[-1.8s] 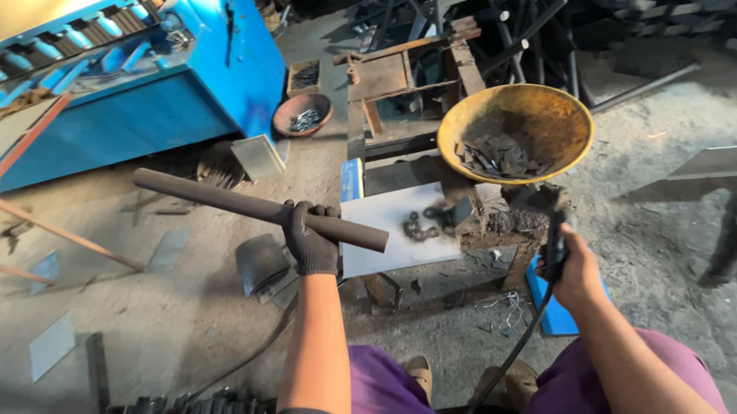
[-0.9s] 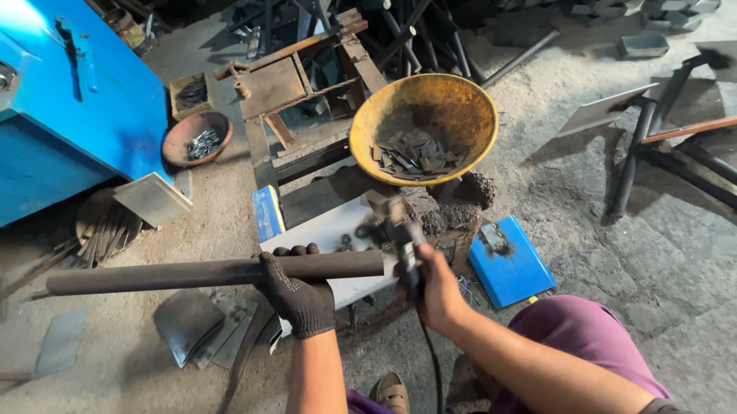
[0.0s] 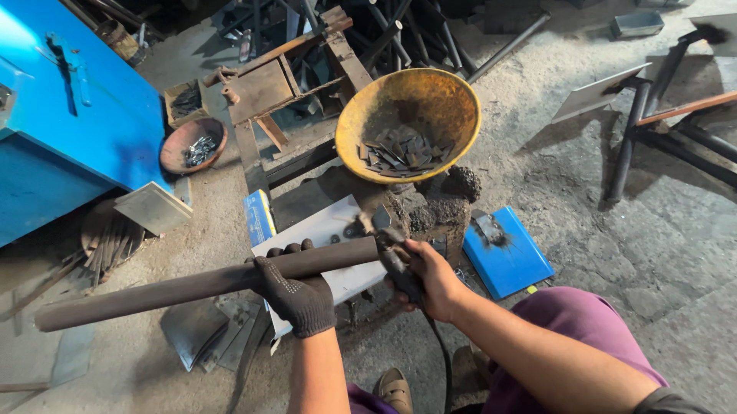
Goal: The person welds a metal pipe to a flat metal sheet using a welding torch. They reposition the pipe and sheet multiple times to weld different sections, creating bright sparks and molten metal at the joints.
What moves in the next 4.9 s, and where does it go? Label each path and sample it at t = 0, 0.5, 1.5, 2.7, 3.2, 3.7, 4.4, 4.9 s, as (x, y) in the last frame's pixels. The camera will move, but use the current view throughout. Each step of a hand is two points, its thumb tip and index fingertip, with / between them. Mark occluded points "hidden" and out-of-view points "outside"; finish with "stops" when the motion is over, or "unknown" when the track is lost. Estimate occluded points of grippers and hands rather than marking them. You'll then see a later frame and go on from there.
long dark metal pipe: (210, 283) (207, 276) (232, 239) (244, 237) stops
black welding torch (electrode holder) with cable: (394, 262) (438, 235) (430, 225) stops
left hand: (261, 262)/(258, 261) (291, 248)/(267, 243) (324, 230)/(292, 222) (327, 229)/(295, 221) stops
right hand: (414, 243)/(393, 262) (448, 224)/(433, 239) (421, 260)/(436, 214) (424, 261)/(438, 217) (421, 264)/(437, 218) (422, 262)/(437, 216) (419, 269)/(436, 218) (418, 269)/(434, 218)

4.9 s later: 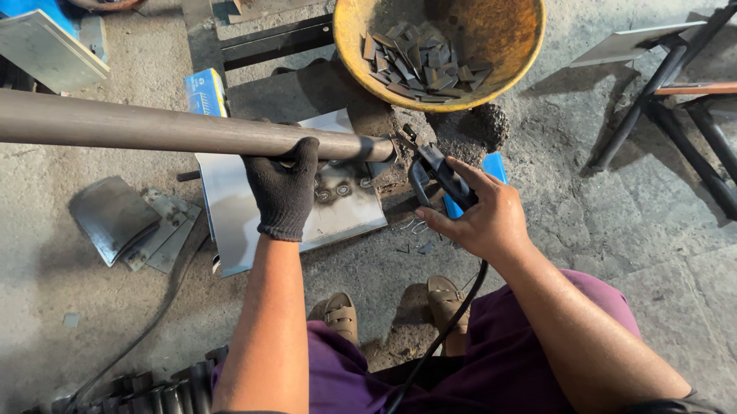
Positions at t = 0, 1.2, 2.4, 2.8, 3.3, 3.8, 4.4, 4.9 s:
right hand: (420, 218)/(451, 158) (414, 218)/(443, 161) (418, 224)/(446, 165) (423, 218)/(453, 160) (420, 224)/(444, 163) (419, 224)/(446, 162) (423, 214)/(452, 158) (416, 216)/(432, 160)

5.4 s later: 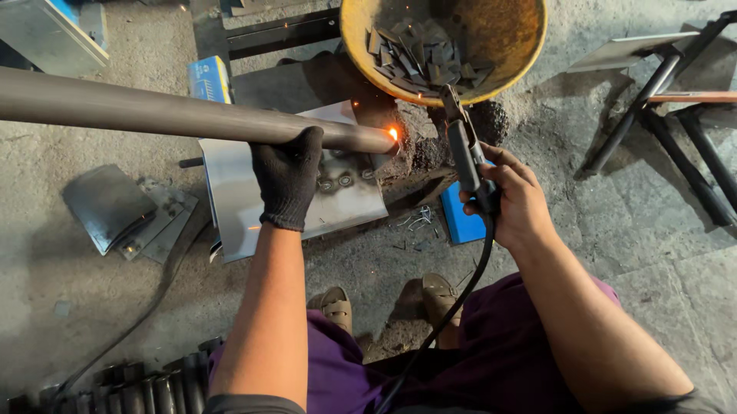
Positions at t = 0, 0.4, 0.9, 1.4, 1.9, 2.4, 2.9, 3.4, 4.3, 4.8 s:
long dark metal pipe: (198, 120) (179, 111) (183, 119) (180, 120) (182, 118) (182, 119) (149, 103) stops
black welding torch (electrode holder) with cable: (465, 149) (424, 193) (414, 198) (425, 198) (428, 185) (438, 184) (526, 161) (481, 285) (509, 206) (489, 205)
left hand: (318, 132)/(275, 112) (272, 124)/(232, 107) (273, 128)/(234, 111) (268, 126)/(238, 116) (272, 125)/(243, 117) (271, 127)/(236, 110) (208, 171)/(203, 161) (207, 212)/(211, 213) (235, 231)/(239, 228) (223, 235)/(227, 229)
right hand: (488, 167)/(474, 147) (443, 223)/(439, 194) (425, 225)/(421, 201) (422, 217)/(421, 192) (440, 206)/(439, 183) (441, 202)/(439, 178) (586, 157)/(499, 154) (460, 301)/(476, 256) (490, 235)/(504, 211) (472, 236)/(483, 206)

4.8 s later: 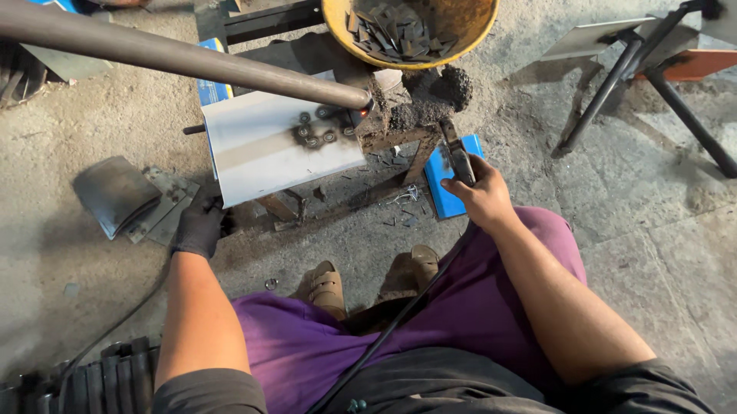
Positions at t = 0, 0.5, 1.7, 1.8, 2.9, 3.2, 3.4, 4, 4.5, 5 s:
long dark metal pipe: (190, 60) (190, 60) (190, 60) (190, 60) (190, 60) (190, 60) (190, 60) (141, 47) outside outside
flat light grey metal sheet with weld marks: (283, 139) (283, 139) (283, 139) (283, 139) (283, 139) (283, 139) (283, 139) (283, 139) (236, 131) (253, 2)
black welding torch (electrode holder) with cable: (459, 159) (451, 156) (432, 199) (432, 203) (453, 185) (442, 199) (435, 202) (513, 175) (511, 174) (492, 173)
thin welding rod: hidden (244, 219) (321, 281) (330, 281) (367, 223) (331, 179) (333, 145) (462, 75) (449, 80) (407, 120)
left hand: (224, 200)/(228, 197) (254, 234)/(255, 238) (350, 257)/(349, 248) (365, 250)/(362, 244) (371, 228)/(369, 223) (294, 201)/(294, 194) (290, 166)/(293, 151) (161, 35)/(134, 49) outside (311, 57)/(291, 36)
right hand: (445, 186)/(456, 163) (440, 181)/(447, 159) (425, 226)/(431, 183) (426, 230)/(432, 186) (445, 208)/(445, 179) (451, 208)/(434, 181) (449, 218)/(428, 189) (537, 154)/(512, 166) (526, 159)/(508, 168) (465, 211)/(495, 161)

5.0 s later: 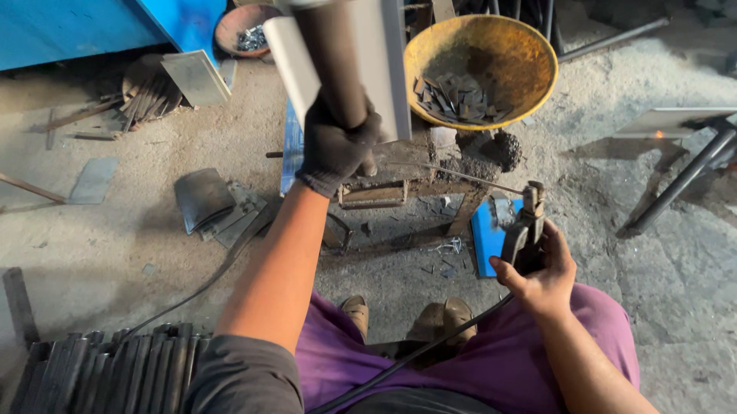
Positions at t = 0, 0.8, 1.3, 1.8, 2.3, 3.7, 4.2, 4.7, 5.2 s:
long dark metal pipe: (337, 69) (213, 168) (200, 159) (205, 156) (208, 160) (207, 162) (213, 163) stops
flat light grey metal sheet with weld marks: (342, 75) (359, 98) (355, 100) (353, 107) (353, 111) (353, 114) (355, 112) stops
black welding torch (electrode holder) with cable: (526, 230) (481, 236) (466, 257) (466, 250) (471, 249) (471, 245) (478, 238) (482, 236) (492, 231)
thin welding rod: (451, 173) (426, 178) (419, 207) (421, 199) (421, 194) (417, 188) (425, 185) (426, 179) (439, 178)
left hand: (375, 116)/(363, 100) (298, 161)/(274, 152) (288, 157)/(266, 145) (283, 151)/(260, 141) (279, 157)/(258, 144) (283, 151)/(258, 145) (277, 158)/(257, 146) (277, 159)/(256, 147) (275, 164)/(259, 147)
right hand: (496, 262)/(532, 220) (453, 261)/(490, 220) (445, 281)/(470, 235) (443, 276)/(473, 231) (445, 273)/(475, 228) (443, 270)/(481, 225) (448, 268)/(486, 221) (450, 262)/(485, 221) (462, 258)/(490, 228)

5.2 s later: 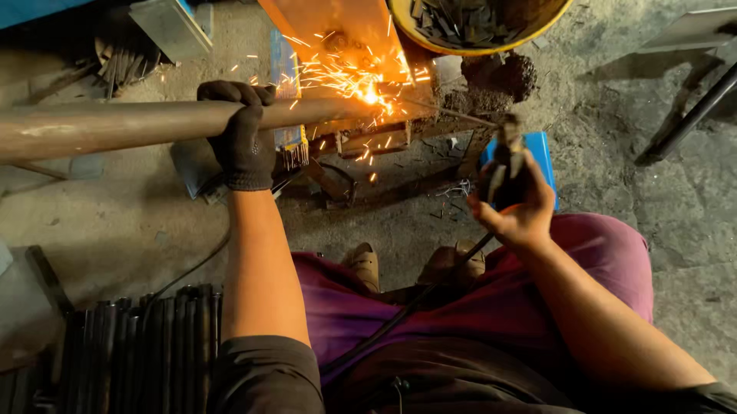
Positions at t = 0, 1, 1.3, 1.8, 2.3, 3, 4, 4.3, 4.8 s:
long dark metal pipe: (184, 121) (222, 93) (262, 98) (429, 194) (417, 215) (418, 223) (418, 217) (420, 203) (420, 184)
flat light grey metal sheet with weld marks: (340, 32) (382, 37) (450, 166) (418, 226) (418, 203) (416, 203) (416, 205) (414, 195) (410, 182)
thin welding rod: (443, 112) (540, 207) stops
left hand: (255, 113)/(234, 96) (283, 84)/(264, 80) (321, 126)/(304, 111) (415, 197)/(419, 194) (421, 222)/(423, 228) (422, 245)/(410, 235) (436, 260)/(416, 254) (443, 233)/(429, 235) (448, 209)/(436, 216)
right hand: (474, 199)/(504, 163) (659, 288)/(659, 312) (686, 279)/(706, 281) (594, 209)/(601, 201) (537, 218)/(547, 208) (523, 218)/(531, 206) (531, 212)/(538, 192) (542, 204)/(550, 185) (550, 201)/(557, 183)

